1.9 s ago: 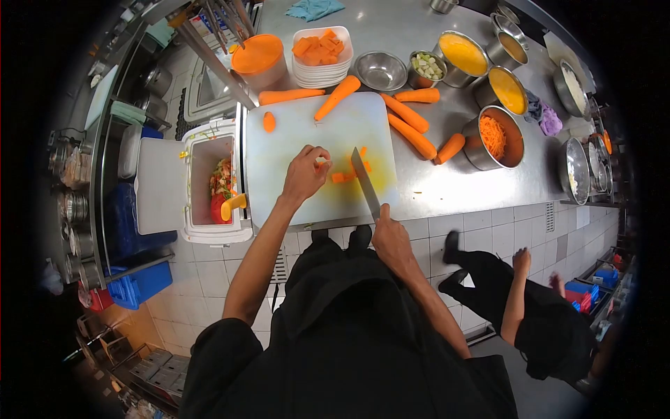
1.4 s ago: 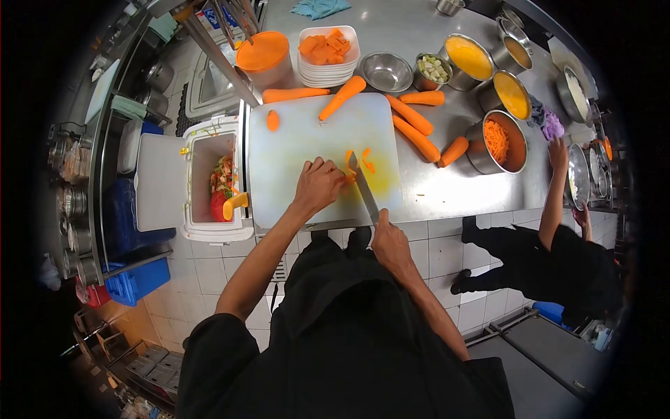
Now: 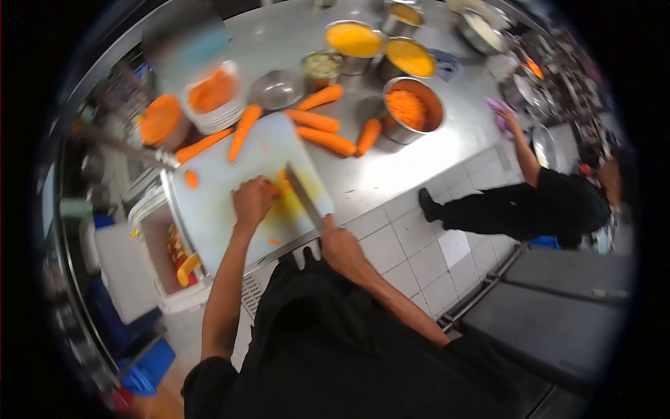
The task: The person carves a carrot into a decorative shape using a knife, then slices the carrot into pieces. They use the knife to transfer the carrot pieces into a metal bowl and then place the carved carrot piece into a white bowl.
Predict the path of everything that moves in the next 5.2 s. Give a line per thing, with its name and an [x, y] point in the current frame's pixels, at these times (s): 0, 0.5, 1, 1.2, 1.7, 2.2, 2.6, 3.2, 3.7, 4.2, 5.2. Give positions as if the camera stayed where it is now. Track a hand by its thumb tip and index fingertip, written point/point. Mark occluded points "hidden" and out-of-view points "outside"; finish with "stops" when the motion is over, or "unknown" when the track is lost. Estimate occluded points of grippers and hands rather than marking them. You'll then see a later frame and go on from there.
steel cleaver: [307, 201] [296, 208] [293, 205] [292, 205] [304, 198] [298, 196] [291, 199] [290, 201] [287, 210] [286, 211] [292, 221]
bunch of thin carrot trimmings: [285, 178] [285, 178] [285, 178] [285, 178] [267, 192] stops
carved carrot block: [273, 192] [267, 196] [265, 196] [265, 196] [263, 205] [268, 197] [269, 192] [266, 195] [262, 202] [262, 202] [249, 210]
left hand: [275, 192]/[271, 189] [264, 200]/[269, 197] [262, 202]/[269, 196] [261, 202]/[268, 197] [261, 210]/[263, 211] [267, 197]/[269, 196] [271, 197]/[272, 192] [266, 199]/[267, 197] [261, 209]/[265, 206] [260, 210]/[264, 202] [258, 217]/[247, 202]
right hand: [327, 241]/[330, 218] [322, 236]/[325, 231] [321, 228]/[326, 222] [322, 227]/[325, 221] [326, 219]/[330, 208] [321, 221]/[324, 213] [324, 227]/[321, 217] [316, 222]/[318, 214] [321, 231]/[318, 223] [320, 234]/[315, 224] [316, 242]/[320, 233]

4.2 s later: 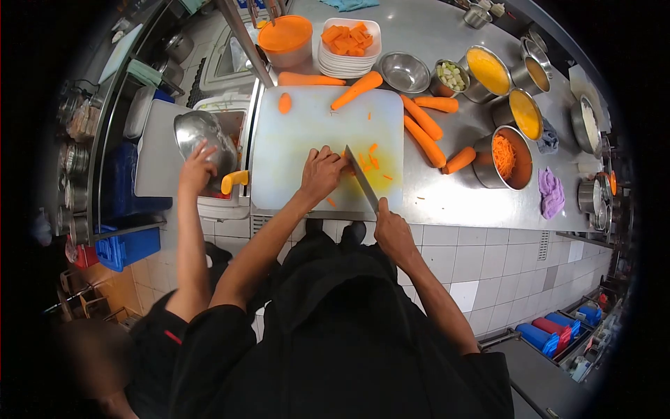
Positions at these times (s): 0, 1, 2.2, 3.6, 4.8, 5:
steel cleaver: [364, 182] [365, 194] [351, 176] [389, 188] [539, 206] [528, 193]
bunch of thin carrot trimmings: [371, 160] [371, 160] [371, 160] [397, 158] [520, 163] hidden
carved carrot block: [344, 161] [330, 161] [338, 164] [333, 159] stops
left hand: [338, 167]/[347, 162] [335, 172]/[332, 153] [333, 161]/[335, 158] [397, 156]/[397, 142] [528, 149]/[525, 138] [535, 120]/[532, 117]
right hand: [383, 219]/[383, 208] [375, 224]/[383, 218] [363, 219]/[367, 210] [381, 206]/[388, 202] [529, 226]/[529, 222] [523, 235]/[529, 224]

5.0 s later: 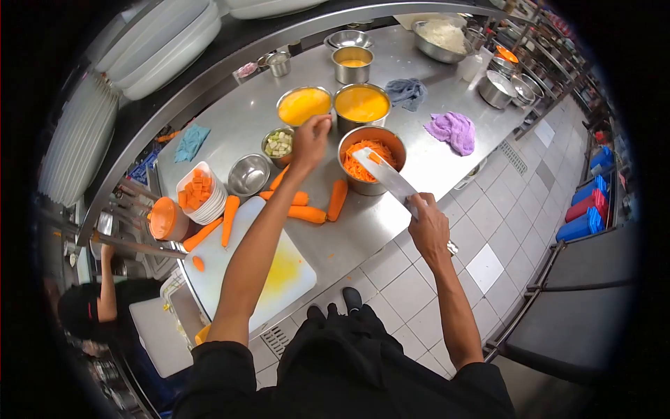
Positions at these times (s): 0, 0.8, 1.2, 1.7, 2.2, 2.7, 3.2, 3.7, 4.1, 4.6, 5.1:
steel cleaver: [387, 177] [369, 184] [388, 192] [266, 272] [301, 271] [306, 261] [403, 211] [304, 270] [282, 273] [294, 264] [289, 268]
small carrot scrap: [242, 290] [242, 290] [242, 290] [242, 290] [242, 290] [242, 290] [242, 290] [242, 290] [241, 290] [268, 221] hidden
left hand: [329, 121]/[331, 118] [356, 200]/[359, 178] [345, 122]/[345, 114] [226, 282]/[224, 280] [278, 280]/[261, 268] [268, 264]/[254, 244] [391, 172]/[378, 152] [210, 285]/[211, 280] [244, 290]/[241, 291] [271, 219]/[269, 219] [302, 174]/[303, 163]
right hand: [419, 212]/[414, 199] [411, 216]/[399, 201] [424, 229]/[414, 215] [293, 294]/[294, 287] [314, 285]/[318, 279] [313, 281]/[318, 281] [396, 234]/[400, 233] [319, 291]/[324, 286] [297, 291]/[305, 286] [307, 294]/[314, 283] [309, 299]/[310, 282]

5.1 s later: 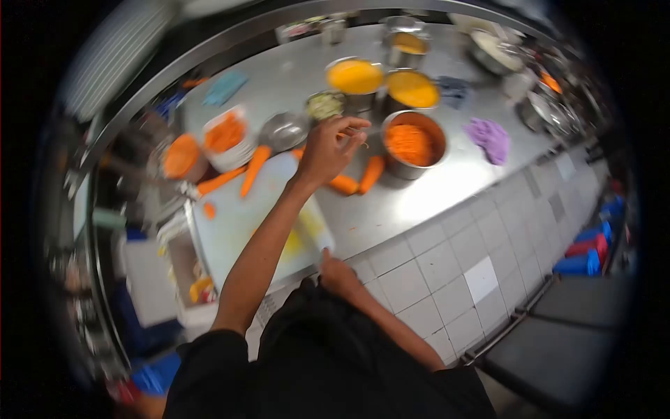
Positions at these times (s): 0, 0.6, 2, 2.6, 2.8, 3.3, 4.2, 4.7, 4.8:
steel cleaver: [309, 233] [272, 237] [267, 238] [266, 239] [267, 238] [263, 240] stops
left hand: [363, 136]/[366, 126] [253, 237]/[252, 234] [253, 239]/[252, 234] [253, 241]/[251, 236] stops
right hand: [323, 268]/[327, 250] [298, 260]/[300, 254] [299, 260]/[296, 252] [292, 257]/[293, 251] [291, 253]/[292, 247] [289, 259]/[291, 252] stops

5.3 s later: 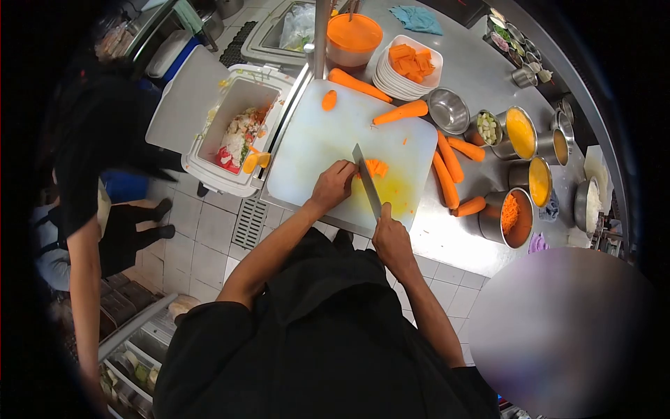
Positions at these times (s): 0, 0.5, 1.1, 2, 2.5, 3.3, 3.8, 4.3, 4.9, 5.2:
steel cleaver: [368, 184] [384, 191] [391, 193] [422, 189] [408, 187] [402, 189] [393, 185] [389, 183] stops
carved carrot block: [363, 171] [361, 171] [365, 175] [374, 168] [372, 168] [378, 170] [379, 170] [376, 170] stops
left hand: [353, 173]/[355, 171] [356, 174]/[357, 171] [354, 130]/[388, 158] [361, 146]/[366, 149] [354, 160]/[355, 155] [371, 163]/[373, 157] [377, 169]/[380, 165] [374, 170]/[378, 166] [371, 169]/[375, 166] [365, 171]/[368, 167]
right hand: [378, 219]/[384, 213] [389, 218]/[395, 207] [396, 220]/[394, 211] [421, 212]/[420, 207] [409, 218]/[415, 217] [402, 221]/[411, 216] [400, 220]/[404, 214] [396, 222]/[399, 214] stops

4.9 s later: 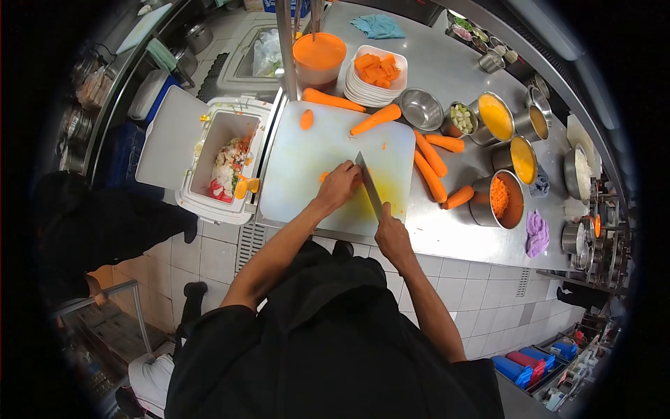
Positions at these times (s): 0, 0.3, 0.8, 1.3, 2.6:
left hand: [355, 177]/[358, 174] [350, 180]/[352, 176] [348, 182]/[354, 173] [346, 181]/[352, 174] [339, 186]/[343, 178]

